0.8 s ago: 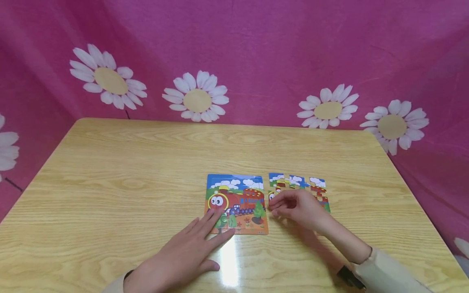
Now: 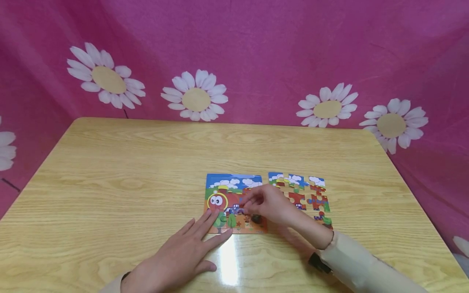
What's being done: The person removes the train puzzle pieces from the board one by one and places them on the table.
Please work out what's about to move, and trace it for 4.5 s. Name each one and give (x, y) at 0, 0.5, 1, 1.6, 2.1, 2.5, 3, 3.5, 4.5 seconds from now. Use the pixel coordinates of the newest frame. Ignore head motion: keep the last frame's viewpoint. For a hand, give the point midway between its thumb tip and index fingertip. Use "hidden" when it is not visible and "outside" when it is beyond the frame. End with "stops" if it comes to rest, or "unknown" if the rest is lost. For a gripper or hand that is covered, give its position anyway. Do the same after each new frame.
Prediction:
puzzle piece with cactus and blue wheels: (234, 221) (235, 221) (256, 214) (292, 217) (298, 221) (298, 222) (302, 221) stops
right hand: (245, 206) (241, 211) (263, 204) (297, 207) (304, 212) (295, 209) (258, 206) (229, 206) (231, 205)

